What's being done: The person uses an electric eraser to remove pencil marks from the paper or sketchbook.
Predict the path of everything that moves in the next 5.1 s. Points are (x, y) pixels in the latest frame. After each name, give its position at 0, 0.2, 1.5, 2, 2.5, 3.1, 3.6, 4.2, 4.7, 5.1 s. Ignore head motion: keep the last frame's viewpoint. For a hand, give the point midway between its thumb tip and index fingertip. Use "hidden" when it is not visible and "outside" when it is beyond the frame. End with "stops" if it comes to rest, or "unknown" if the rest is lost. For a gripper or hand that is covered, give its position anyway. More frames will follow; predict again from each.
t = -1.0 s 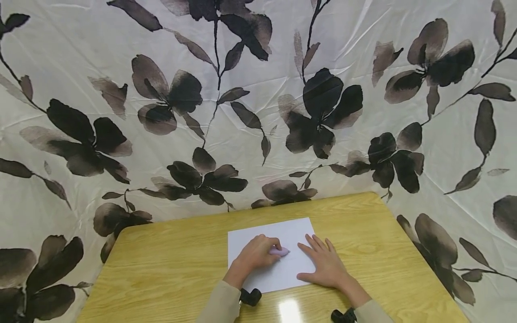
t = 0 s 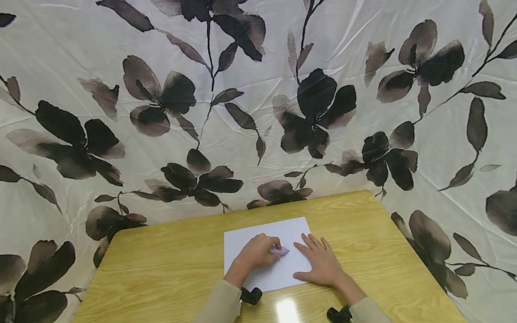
lilac electric eraser: (278, 251) (274, 251) (225, 285) (226, 279) (226, 272) (229, 271) (234, 257) (226, 251) (227, 252) (233, 259)
left hand: (271, 251) (266, 251) (221, 283) (221, 279) (218, 273) (226, 272) (227, 258) (218, 257) (225, 253) (229, 261)

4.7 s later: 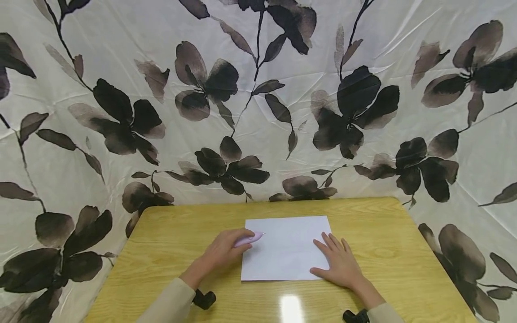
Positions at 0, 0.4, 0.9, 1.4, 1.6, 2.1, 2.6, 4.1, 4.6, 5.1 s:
lilac electric eraser: (249, 239) (253, 247) (259, 251) (262, 252) stops
left hand: (246, 240) (249, 248) (254, 253) stops

